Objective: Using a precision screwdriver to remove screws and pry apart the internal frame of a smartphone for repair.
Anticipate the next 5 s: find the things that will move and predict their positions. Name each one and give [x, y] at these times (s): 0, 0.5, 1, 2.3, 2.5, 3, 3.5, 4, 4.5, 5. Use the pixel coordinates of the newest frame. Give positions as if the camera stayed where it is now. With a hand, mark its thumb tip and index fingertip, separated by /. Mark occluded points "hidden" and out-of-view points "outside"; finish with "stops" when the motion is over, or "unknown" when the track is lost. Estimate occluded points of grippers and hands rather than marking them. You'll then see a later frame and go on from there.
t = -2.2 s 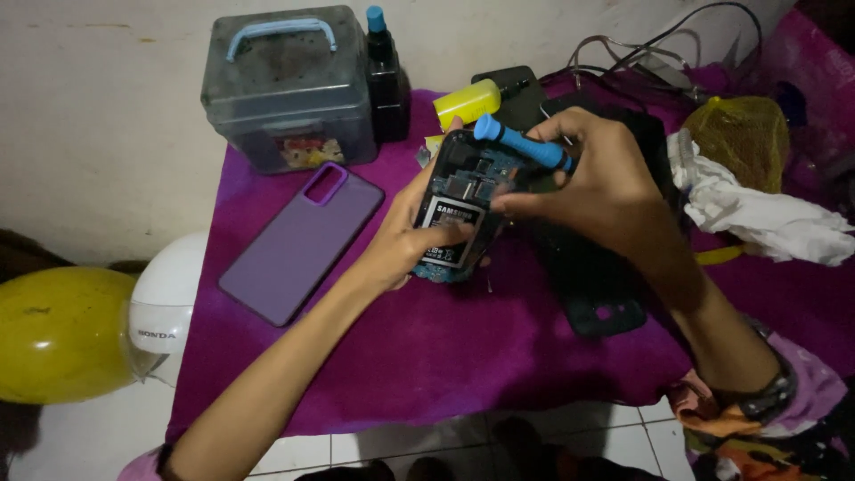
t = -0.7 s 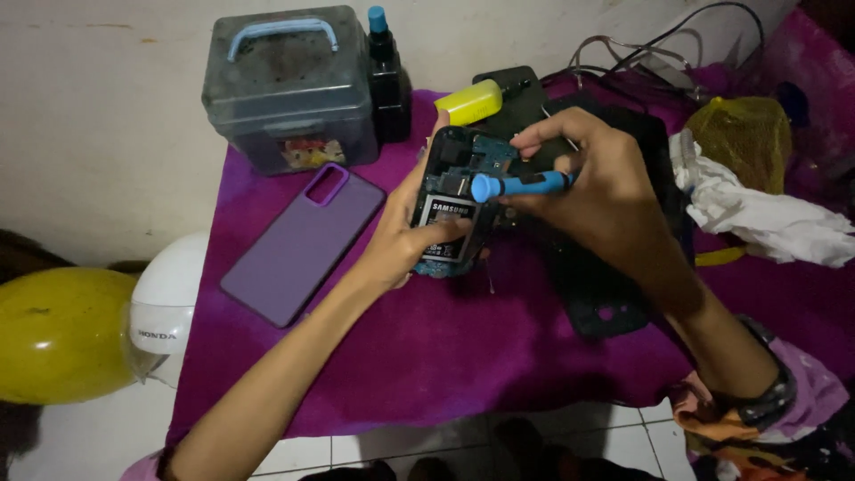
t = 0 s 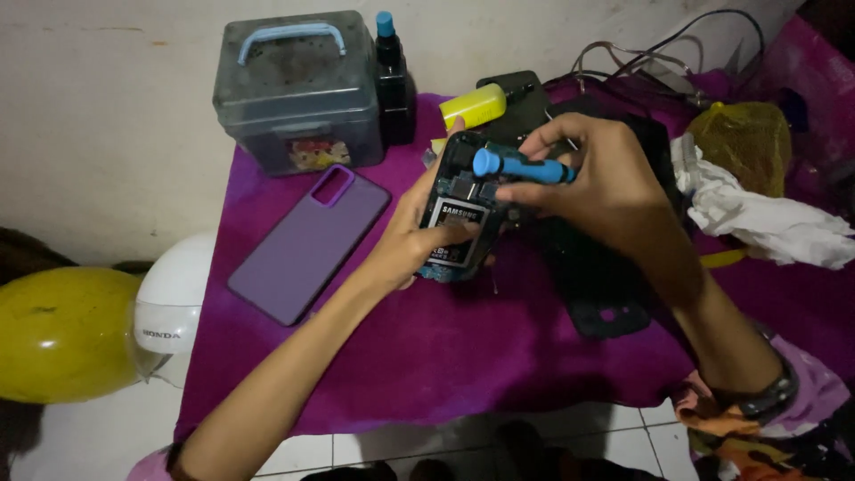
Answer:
blue precision screwdriver: [525, 167] [540, 151] [555, 143] [582, 126] [585, 124] [578, 130] [579, 130] [579, 135] [571, 148] [555, 154]
small blue circuit board with flex cable: [442, 273] [438, 276] [438, 280] [434, 285] stops
left hand: [478, 228]/[454, 118] [478, 233]/[464, 124] [437, 173]/[496, 176] [437, 175]/[460, 133] [436, 173]/[458, 127] [439, 173]/[460, 125] [440, 173]/[465, 126] [441, 173]/[461, 125] [439, 172]/[457, 121] [438, 172]/[451, 124]
right hand: [501, 198]/[523, 157] [503, 194]/[524, 173] [510, 198]/[536, 176] [530, 175]/[531, 170] [532, 174]/[528, 168] [531, 183]/[531, 173] [534, 182]/[535, 173] [532, 176]/[532, 166] [528, 173]/[526, 171] [521, 171]/[519, 166]

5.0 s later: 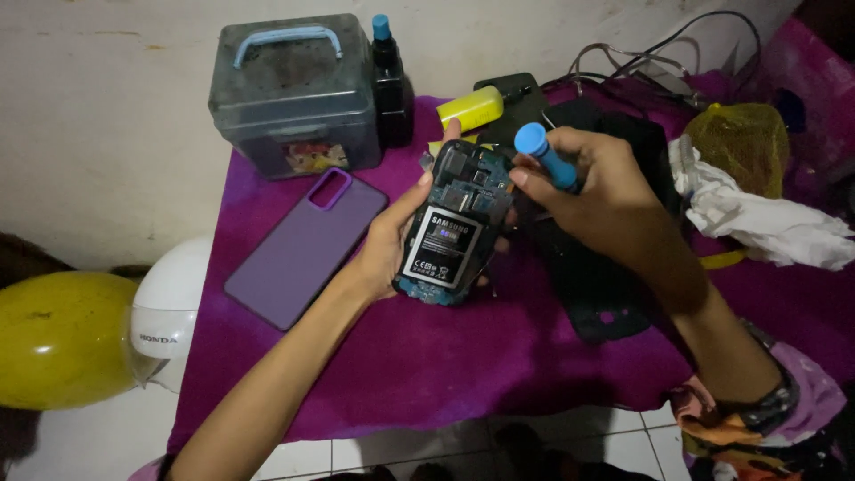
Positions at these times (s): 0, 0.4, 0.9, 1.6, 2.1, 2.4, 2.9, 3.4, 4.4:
opened Samsung smartphone: [457, 222] [453, 230] [452, 231] [448, 230] [444, 233] [446, 233] [446, 232] [446, 237] [444, 246]
blue precision screwdriver: [549, 158] [535, 146] [544, 140] [562, 146] [564, 167] [556, 161] [491, 230] [505, 195] [508, 185]
small blue circuit board with flex cable: [425, 293] [422, 301] [420, 305] [413, 301] [410, 303] [412, 303] [418, 303] [417, 304] [408, 311]
left hand: [432, 176]/[445, 128] [432, 174]/[460, 135] [427, 173]/[491, 172] [417, 170]/[497, 199] [412, 171]/[497, 200] [419, 171]/[469, 139] [430, 172]/[466, 126] [440, 176]/[472, 133] [443, 180]/[495, 211]
right hand: [515, 175]/[513, 170] [497, 214]/[519, 186] [504, 205]/[509, 180] [509, 202]/[511, 185] [513, 214]/[515, 178] [514, 206]/[519, 188] [493, 207]/[490, 156] [489, 204]/[499, 181] [486, 212]/[503, 184]

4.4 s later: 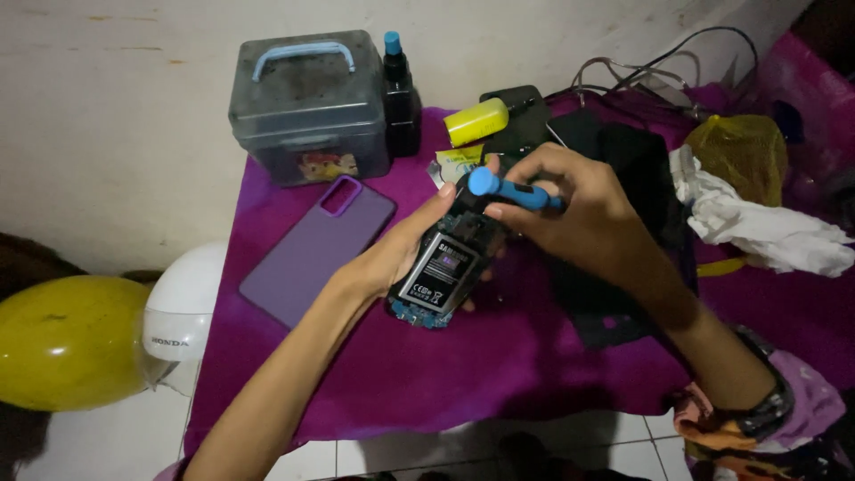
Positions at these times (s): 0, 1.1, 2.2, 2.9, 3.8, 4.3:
opened Samsung smartphone: [452, 251] [446, 258] [450, 269] stops
blue precision screwdriver: [514, 192] [479, 241] [506, 240] [509, 236] [537, 222] [534, 223]
left hand: [451, 188]/[501, 218] [446, 187]/[498, 249] [451, 227]/[503, 265] [449, 229]/[500, 268] [471, 241]/[505, 235] [469, 244]/[503, 237]
right hand: [492, 218]/[509, 191] [493, 242]/[452, 207] [500, 259]/[474, 213] [502, 249]/[476, 212] [516, 254]/[503, 213] [512, 252]/[500, 213]

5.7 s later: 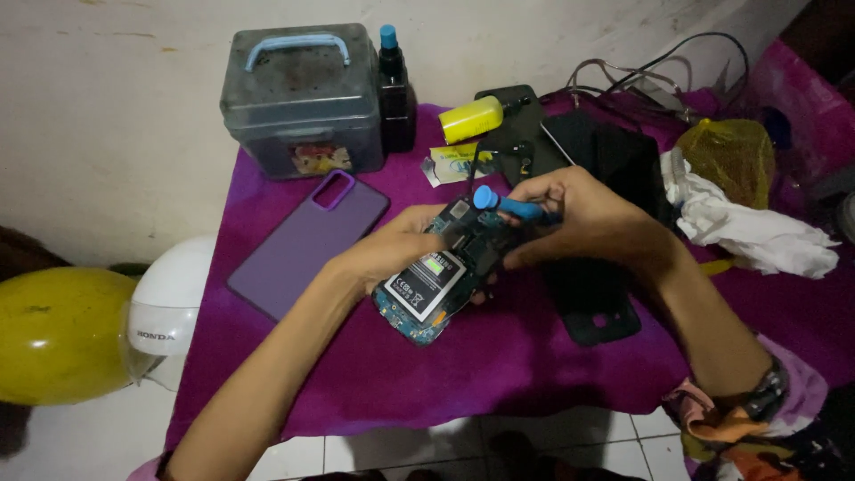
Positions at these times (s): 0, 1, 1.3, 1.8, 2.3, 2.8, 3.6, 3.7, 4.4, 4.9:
opened Samsung smartphone: [445, 270] [443, 269] [446, 272] [447, 276] [444, 273] [430, 262] stops
blue precision screwdriver: [513, 207] [523, 204] [516, 215] [517, 194] [516, 192] [520, 254] [495, 266] [494, 269] [489, 262] [489, 277]
small blue circuit board with flex cable: [403, 323] [405, 325] [402, 326] [402, 328] [399, 326] [388, 319] [385, 314] [388, 314] stops
left hand: [462, 253]/[485, 241] [470, 259]/[496, 239] [470, 264]/[494, 246] [472, 284]/[507, 252] [465, 280]/[508, 245] [439, 255]/[472, 218] [447, 242]/[472, 219] [450, 244]/[469, 223] stops
right hand: [506, 278]/[497, 232] [519, 264]/[511, 232] [516, 265]/[507, 238] [501, 237]/[508, 243] [503, 239]/[512, 248] [509, 268]/[502, 250] [507, 239]/[490, 231] [517, 235]/[484, 221] [498, 249]/[476, 229] [488, 277]/[481, 255]

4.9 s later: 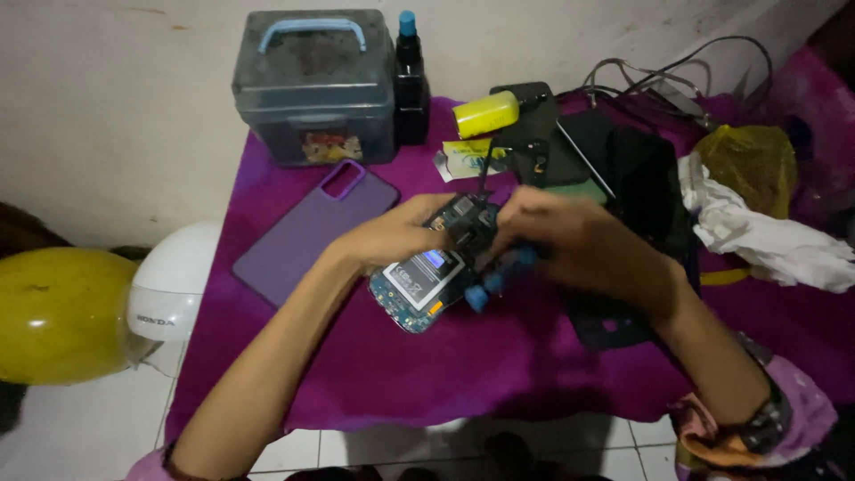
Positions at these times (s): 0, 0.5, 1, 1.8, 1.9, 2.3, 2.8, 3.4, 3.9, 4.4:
blue precision screwdriver: [500, 277] [475, 332] [471, 326] [461, 325] [459, 324] [462, 329] [467, 328] [450, 328] [449, 331] [542, 178]
right hand: [499, 277]/[493, 254] [481, 278]/[455, 299] [465, 284]/[463, 294] [468, 279]/[467, 293] [467, 279]/[463, 293] [468, 276]/[463, 299] [470, 279]/[467, 297] [467, 288]/[443, 291] [473, 264]/[444, 287] [499, 199]/[518, 205]

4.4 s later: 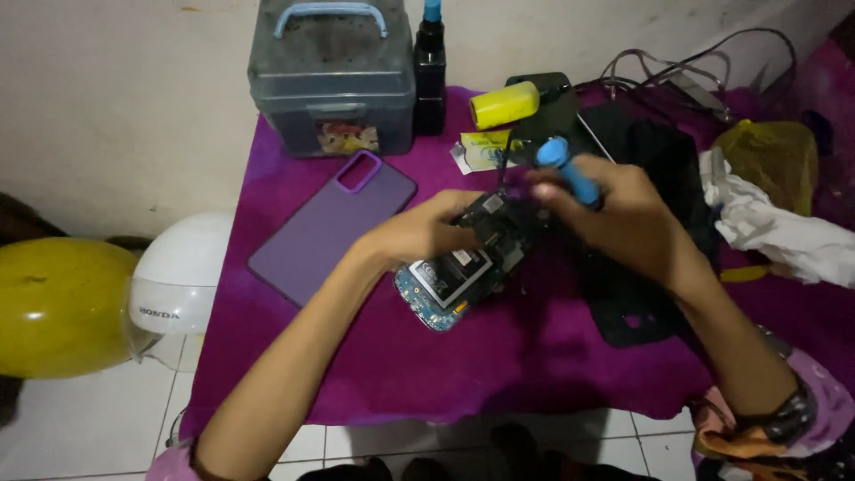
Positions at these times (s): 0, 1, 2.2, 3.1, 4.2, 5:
blue precision screwdriver: [572, 174] [573, 268] [540, 292] [501, 355] [506, 324] [480, 372]
left hand: [491, 242]/[515, 228] [489, 243]/[513, 230] [491, 237]/[507, 232] [485, 233]/[500, 230] [467, 233]/[491, 237] [495, 223]/[500, 216]
right hand: [526, 195]/[545, 200] [539, 264]/[526, 228] [546, 252]/[534, 253] [498, 301]/[487, 294] [482, 303]/[478, 297] [472, 316]/[455, 303]

